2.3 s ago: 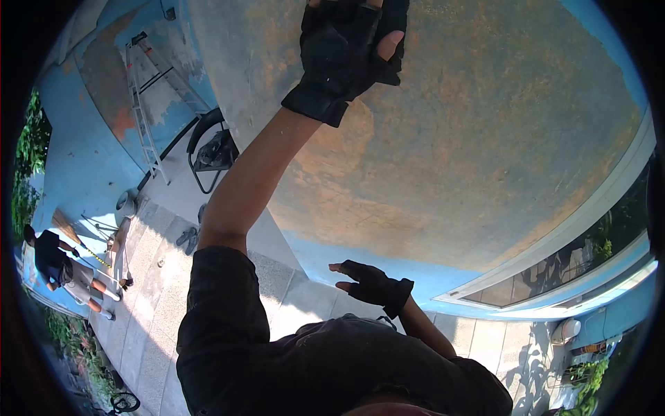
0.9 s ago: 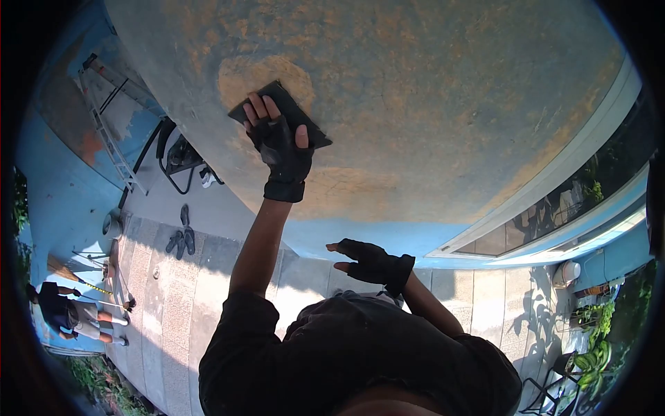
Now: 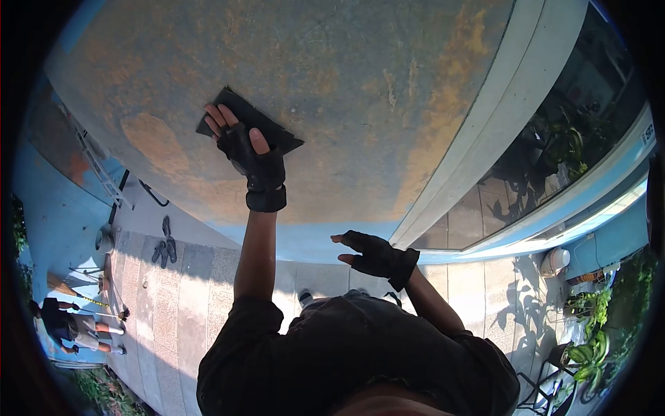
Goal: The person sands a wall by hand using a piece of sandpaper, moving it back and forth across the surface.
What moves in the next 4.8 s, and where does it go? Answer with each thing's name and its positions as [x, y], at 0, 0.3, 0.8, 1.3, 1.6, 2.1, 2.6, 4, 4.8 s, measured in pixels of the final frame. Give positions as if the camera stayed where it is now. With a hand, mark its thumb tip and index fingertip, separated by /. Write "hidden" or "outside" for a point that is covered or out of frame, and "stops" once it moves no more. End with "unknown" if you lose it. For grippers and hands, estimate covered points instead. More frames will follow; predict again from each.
black sandpaper sheet: [247, 126] [351, 126] [378, 140] [394, 116] [400, 123] [402, 153] [393, 60] [395, 119] [391, 115]
left hand: [260, 128]/[223, 102] [379, 149]/[351, 103] [409, 159]/[386, 115] [426, 144]/[409, 96] [429, 150]/[419, 104] [421, 171]/[423, 134] [436, 90]/[420, 34] [402, 164]/[390, 121] [391, 159]/[376, 122]
right hand: [341, 258]/[336, 239] [359, 261]/[354, 241] [370, 262]/[364, 240] [363, 259]/[357, 239] [366, 259]/[361, 239] [366, 264]/[360, 244] [362, 266]/[355, 247] [406, 182]/[412, 127] [376, 177]/[390, 118]

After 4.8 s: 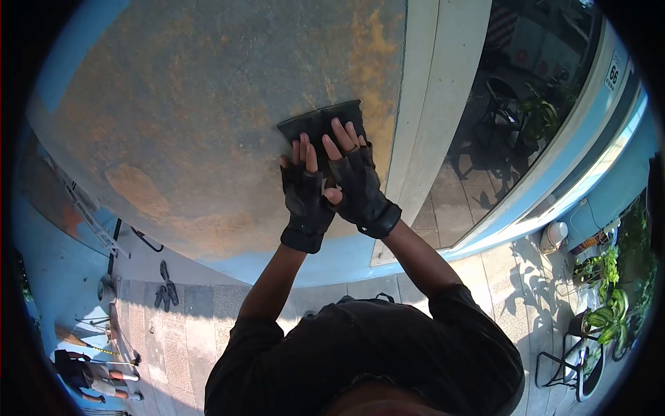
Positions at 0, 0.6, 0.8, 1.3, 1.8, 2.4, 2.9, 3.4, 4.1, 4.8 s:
black sandpaper sheet: [325, 132] [329, 141] [332, 122] [347, 117] [356, 85] [359, 68] [353, 98] [350, 139] [355, 117] [355, 81]
left hand: [337, 172]/[314, 141] [323, 189]/[315, 161] [334, 208]/[327, 175] [311, 195]/[317, 172] [322, 195]/[328, 173] [326, 203]/[335, 189] [319, 205]/[326, 194] stops
right hand: [319, 191]/[323, 135] [320, 187]/[329, 137] [320, 172]/[329, 119] [330, 158]/[344, 108] [331, 116]/[345, 72] [332, 106]/[342, 61] [328, 132]/[335, 90] [321, 167]/[336, 130] [323, 145]/[338, 104] [320, 112]/[340, 64]

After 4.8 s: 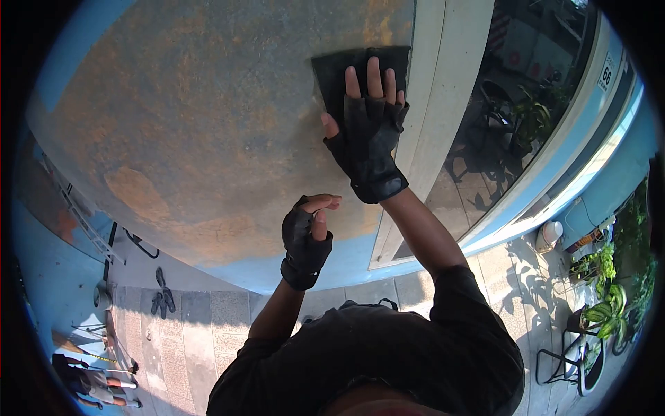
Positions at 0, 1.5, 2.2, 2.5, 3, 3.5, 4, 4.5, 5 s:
black sandpaper sheet: [362, 85] [348, 109] [354, 69] [362, 39] [372, 51] [364, 87] [370, 76] [361, 67] [359, 47]
left hand: [323, 211]/[330, 200] [314, 203]/[303, 199] [314, 199]/[303, 208] [298, 219]/[300, 152] [291, 216]/[312, 229] [245, 414]/outside [379, 400]/[422, 387] [306, 363]/[331, 393] [329, 310]/[347, 293]
right hand: [327, 115]/[348, 68] [317, 140]/[334, 96] [320, 107]/[339, 55] [326, 79]/[348, 25] [333, 84]/[356, 35] [330, 108]/[352, 62] [332, 81]/[350, 37] [323, 101]/[348, 49] [318, 89]/[342, 30]

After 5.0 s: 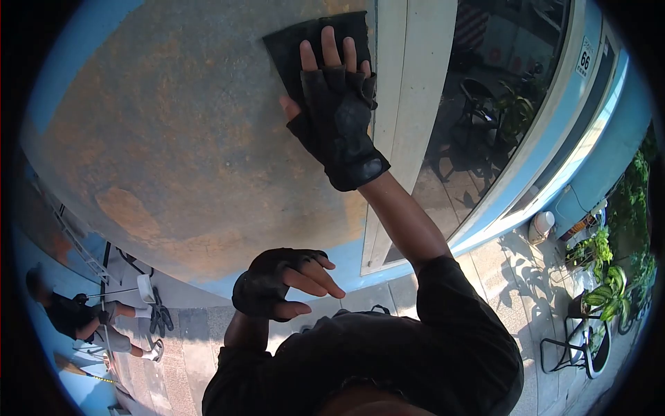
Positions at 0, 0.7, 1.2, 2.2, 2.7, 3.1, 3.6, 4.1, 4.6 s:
black sandpaper sheet: [321, 59] [330, 118] [338, 133] [343, 215] [340, 222] [345, 192] [350, 215] [347, 222] [347, 221]
left hand: [308, 313]/[323, 295] [338, 299]/[349, 279] [324, 262]/[329, 251] [321, 267]/[323, 253] [314, 276]/[319, 266] [311, 271]/[318, 262] [315, 273]/[322, 264] [312, 275]/[319, 266] [309, 274]/[316, 266]
right hand: [287, 103]/[303, 45] [302, 152]/[319, 109] [314, 164]/[329, 125] [319, 230]/[337, 208] [318, 235]/[334, 217] [320, 208]/[338, 185] [325, 227]/[347, 209] [324, 234]/[349, 218] [326, 228]/[352, 214]

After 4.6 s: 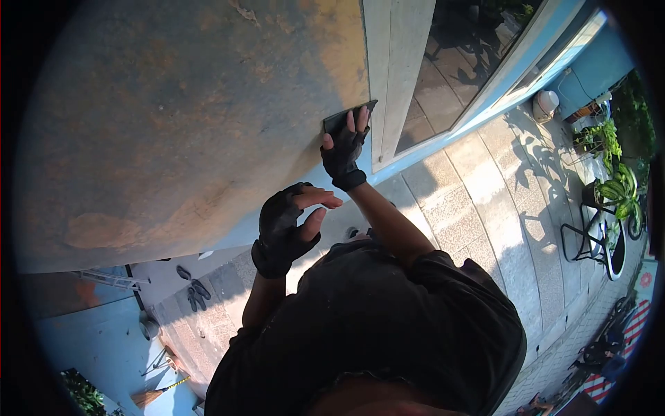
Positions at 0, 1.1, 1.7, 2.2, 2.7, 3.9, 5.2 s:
black sandpaper sheet: [348, 120] [345, 141] [347, 137] [346, 144] [350, 127] [351, 138] [348, 129]
left hand: [324, 207]/[330, 194] [328, 209]/[335, 195] [332, 210]/[339, 196] [333, 208]/[340, 195] [329, 206]/[338, 195] [336, 200]/[345, 189] [344, 217]/[353, 207]
right hand: [324, 135]/[352, 109] [325, 153]/[353, 129] [326, 151]/[354, 127] [322, 159]/[348, 133] [322, 146]/[351, 119] [330, 142]/[362, 128] [320, 139]/[355, 113]

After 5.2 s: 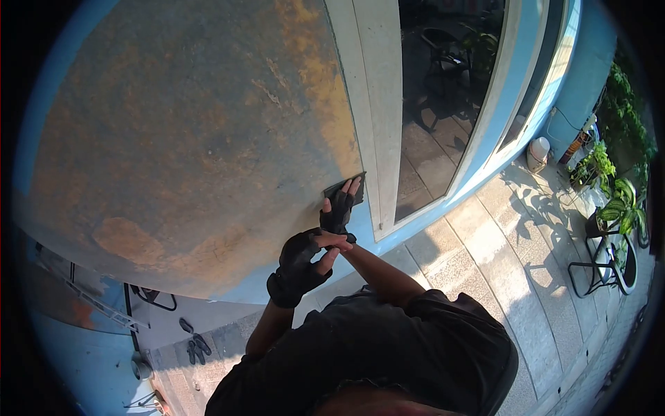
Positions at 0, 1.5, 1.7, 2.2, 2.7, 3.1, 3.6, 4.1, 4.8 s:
black sandpaper sheet: [346, 191] hidden [350, 205] [350, 209] [354, 208] [351, 201] [344, 172] [352, 165] [323, 121]
left hand: [336, 247]/[342, 238] [341, 257]/[345, 249] [341, 258]/[344, 249] [340, 261]/[344, 253] [341, 262]/[345, 251] [343, 258]/[348, 248] [347, 247]/[351, 239] [369, 240]/[373, 229] [347, 223]/[349, 214]

